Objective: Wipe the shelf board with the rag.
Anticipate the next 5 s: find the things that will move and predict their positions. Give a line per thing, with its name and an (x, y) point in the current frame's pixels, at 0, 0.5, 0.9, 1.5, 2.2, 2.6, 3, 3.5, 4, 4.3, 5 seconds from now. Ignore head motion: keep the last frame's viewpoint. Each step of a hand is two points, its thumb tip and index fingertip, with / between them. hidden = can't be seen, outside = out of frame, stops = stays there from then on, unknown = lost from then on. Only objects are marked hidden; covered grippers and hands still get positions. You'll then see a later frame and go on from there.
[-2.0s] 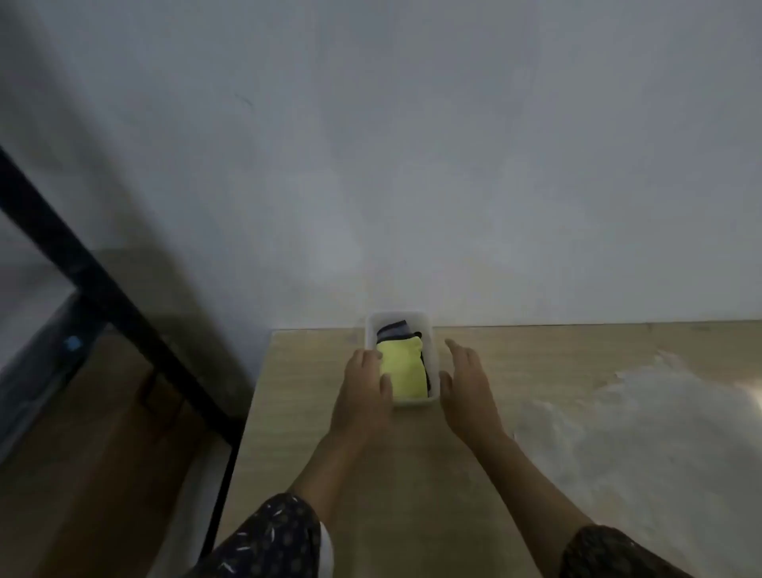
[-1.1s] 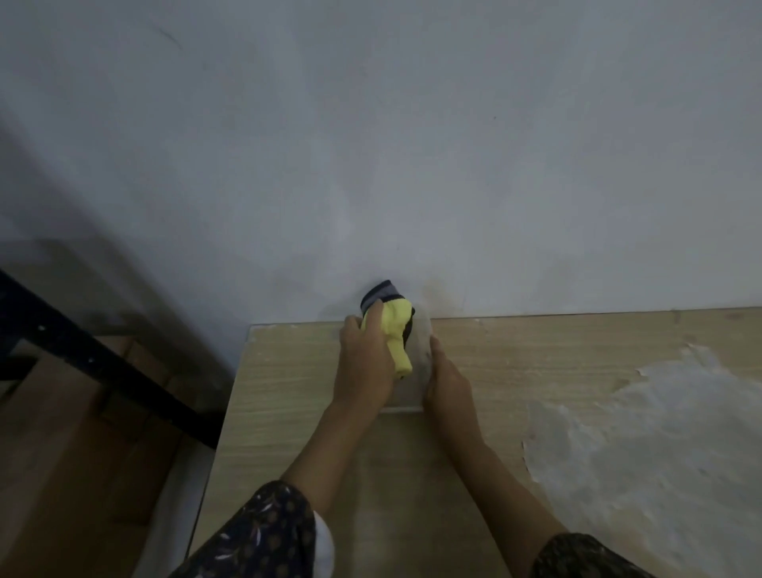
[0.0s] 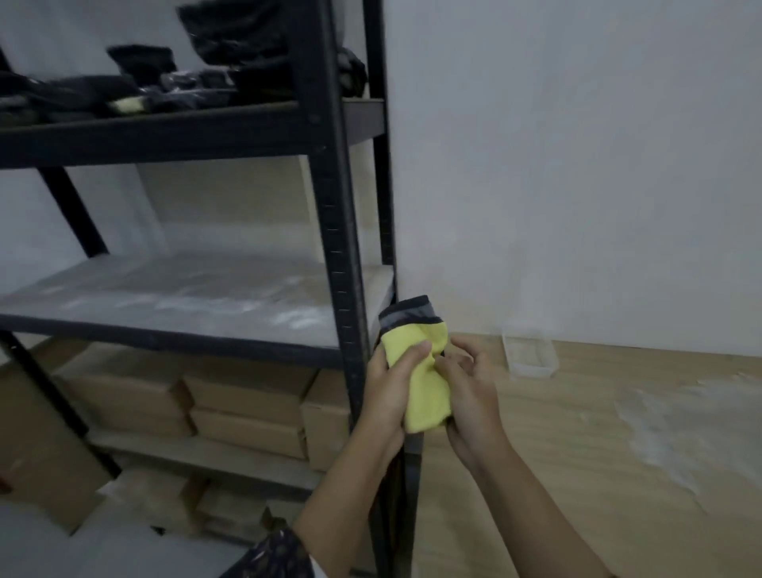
yellow and gray rag with black trim: (418, 365) (270, 342) (249, 312) (346, 307) (342, 309) (272, 299) (289, 299) (316, 294) (358, 291) (322, 281) (315, 292)
left hand: (429, 347)/(424, 337) (270, 312)/(276, 323) (253, 293)/(245, 292) (350, 332)/(360, 294) (347, 318)/(349, 303) (269, 302)/(275, 294) (286, 306)/(293, 290) (310, 300)/(323, 284) (349, 298)/(367, 279) (314, 289)/(325, 273) (304, 298)/(324, 279)
right hand: (434, 359)/(441, 341) (296, 336)/(292, 325) (312, 282)/(330, 260) (341, 270)/(360, 233) (349, 304)/(343, 241) (352, 305)/(347, 244) (346, 295)/(347, 245) (336, 288)/(363, 275) (334, 301)/(356, 298) (311, 309)/(331, 292) (309, 313)/(347, 300)

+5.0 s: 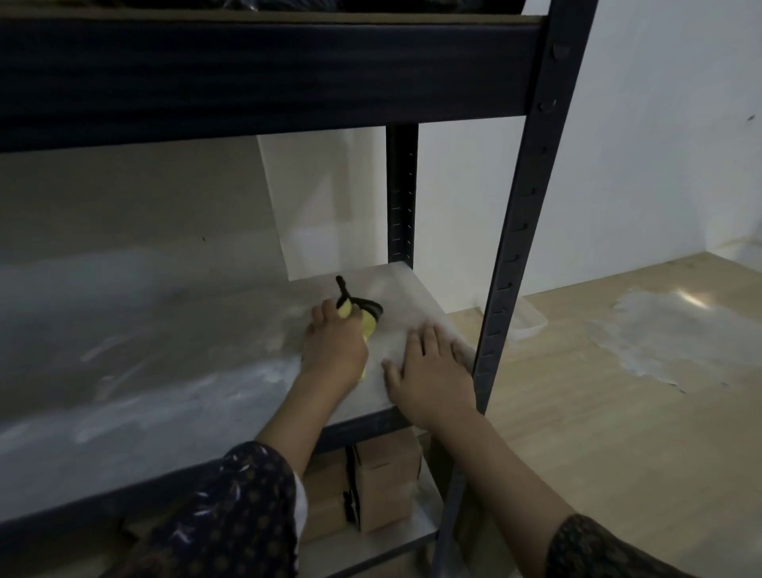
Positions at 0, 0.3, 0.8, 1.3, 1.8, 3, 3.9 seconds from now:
yellow and gray rag with black trim: (357, 322) (370, 288) (331, 281) (381, 269) (383, 273) (359, 313) (241, 355)
left hand: (346, 336)/(355, 301) (361, 286)/(366, 270) (326, 288)/(318, 276) (377, 276)/(375, 267) (376, 279)/(377, 269) (357, 320)/(348, 292) (245, 370)/(227, 344)
right hand: (387, 355)/(415, 322) (403, 341)/(422, 327) (399, 338)/(434, 310) (399, 338)/(433, 309) (399, 338)/(432, 309) (400, 340)/(432, 314) (402, 343)/(434, 316)

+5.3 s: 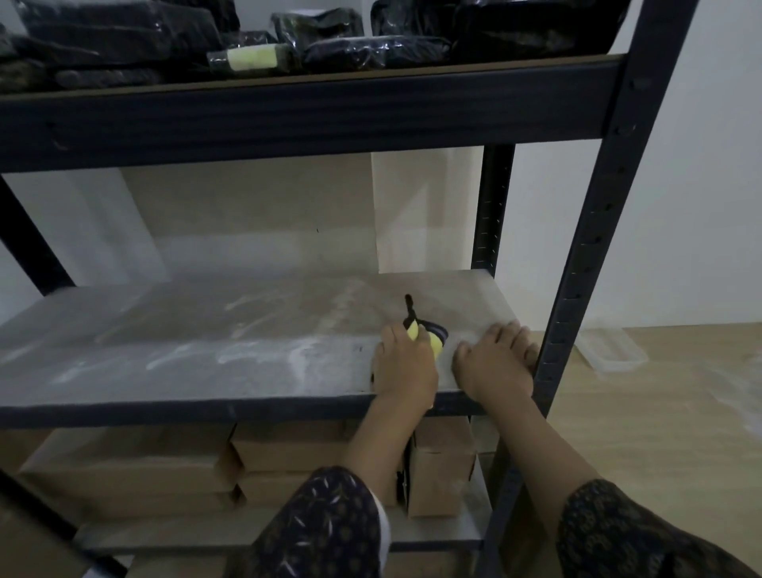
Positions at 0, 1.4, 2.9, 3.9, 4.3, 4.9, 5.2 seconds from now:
yellow and gray rag with black trim: (423, 342) (435, 340) (440, 325) (326, 323) (371, 300) (372, 289) (352, 276)
left hand: (420, 351)/(416, 315) (258, 352)/(254, 347) (263, 350)/(252, 354) (260, 338)/(250, 334) (260, 335)/(250, 337) (261, 336)/(248, 332) (261, 335)/(247, 331)
right hand: (468, 339)/(504, 320) (426, 354)/(442, 323) (434, 325)/(445, 321) (327, 329)/(332, 317) (368, 303)/(380, 294) (369, 289)/(380, 287) (343, 275)/(357, 278)

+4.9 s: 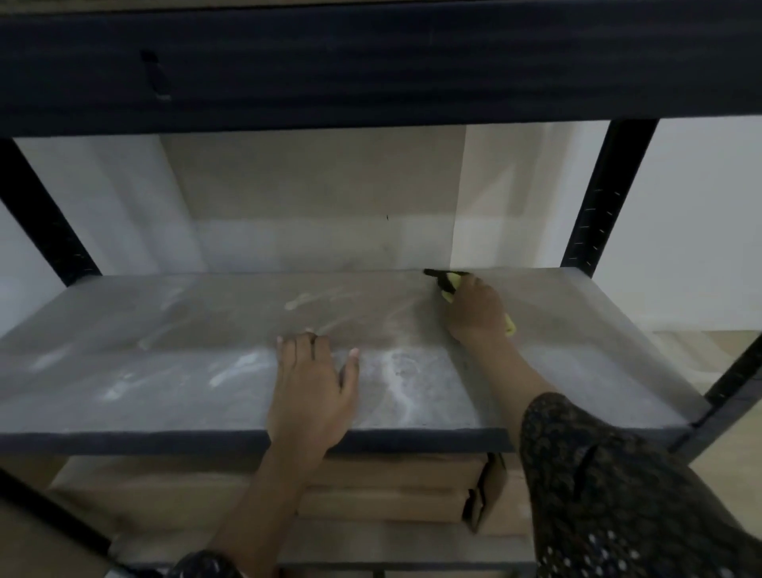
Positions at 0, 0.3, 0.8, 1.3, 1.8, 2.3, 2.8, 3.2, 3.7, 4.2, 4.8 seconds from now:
yellow and gray rag with black trim: (457, 290) (438, 275) (390, 285) (417, 274) (443, 287) (434, 296) (352, 357) (425, 365) (444, 385) (430, 383) (468, 360)
left hand: (353, 350)/(325, 341) (351, 350)/(322, 339) (353, 351)/(325, 340) (351, 350)/(324, 334) (344, 349)/(320, 338) (323, 362)/(317, 349) (282, 441)/(280, 414) (276, 435)/(276, 411) (238, 439)/(241, 421) (233, 441)/(242, 419) (243, 446)/(249, 418)
right hand: (456, 290)/(465, 287) (429, 273)/(441, 277) (385, 285)/(393, 276) (414, 275)/(423, 267) (439, 287)/(451, 286) (435, 299)/(442, 298) (356, 366)/(363, 350) (433, 382)/(439, 364) (452, 408)/(458, 382) (434, 404)/(444, 381) (466, 379)/(478, 368)

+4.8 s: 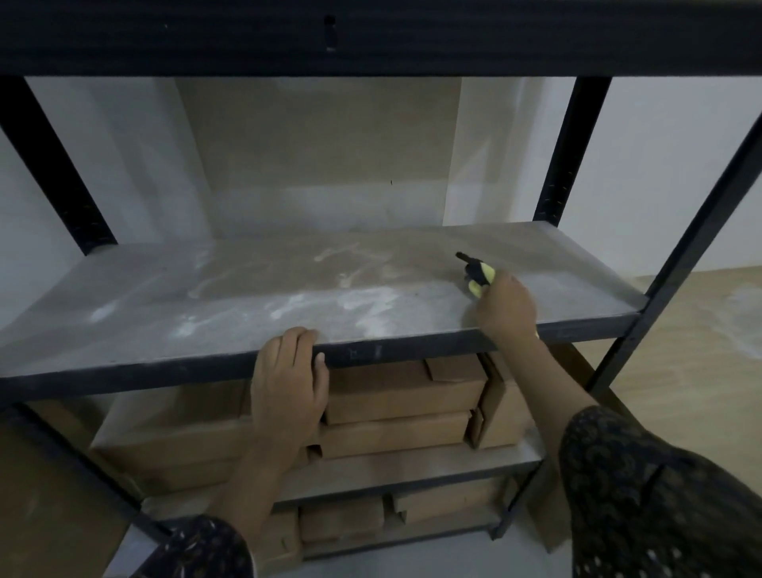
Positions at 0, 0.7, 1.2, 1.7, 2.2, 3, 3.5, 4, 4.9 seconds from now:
yellow and gray rag with black trim: (482, 280) (505, 275) (422, 257) (370, 278) (363, 286) (430, 284) (434, 290) (442, 278) (478, 265)
left hand: (319, 354)/(314, 338) (319, 349)/(313, 339) (321, 347)/(315, 339) (321, 345)/(312, 339) (322, 345)/(313, 340) (311, 359)/(314, 343) (307, 363)/(312, 343) (308, 359)/(312, 344) (313, 313)/(309, 314)
right hand: (483, 293)/(490, 287) (504, 282)/(518, 275) (414, 257)/(423, 262) (367, 279)/(373, 276) (373, 289)/(371, 278) (436, 294)/(439, 298) (442, 308)/(444, 294) (449, 292)/(451, 287) (477, 275)/(485, 269)

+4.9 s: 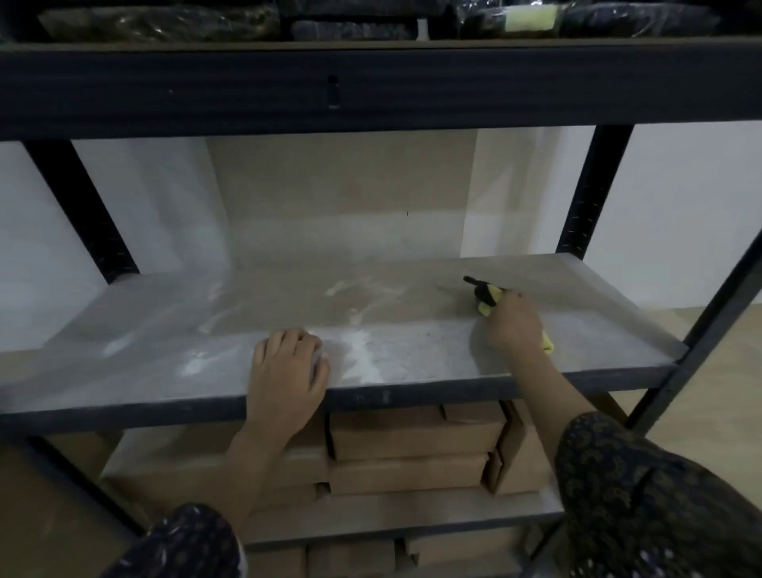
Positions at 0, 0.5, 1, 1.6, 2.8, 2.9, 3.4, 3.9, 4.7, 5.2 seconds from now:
yellow and gray rag with black trim: (494, 303) (468, 279) (413, 268) (414, 262) (358, 263) (390, 256) (329, 275) (332, 307) (364, 307) (308, 348)
left hand: (319, 355)/(316, 353) (316, 357)/(316, 352) (316, 359)/(316, 351) (315, 360)/(316, 351) (313, 363)/(313, 350) (313, 363)/(313, 351) (314, 363)/(315, 352) (312, 358)/(315, 352) (227, 397)/(233, 385) (219, 401)/(234, 388)
right hand: (493, 314)/(502, 307) (467, 287)/(480, 285) (409, 272)/(422, 274) (410, 266)/(423, 268) (355, 263)/(362, 266) (385, 257)/(396, 259) (322, 273)/(334, 278) (333, 300)/(337, 303) (361, 311)/(374, 310) (313, 346)/(323, 341)

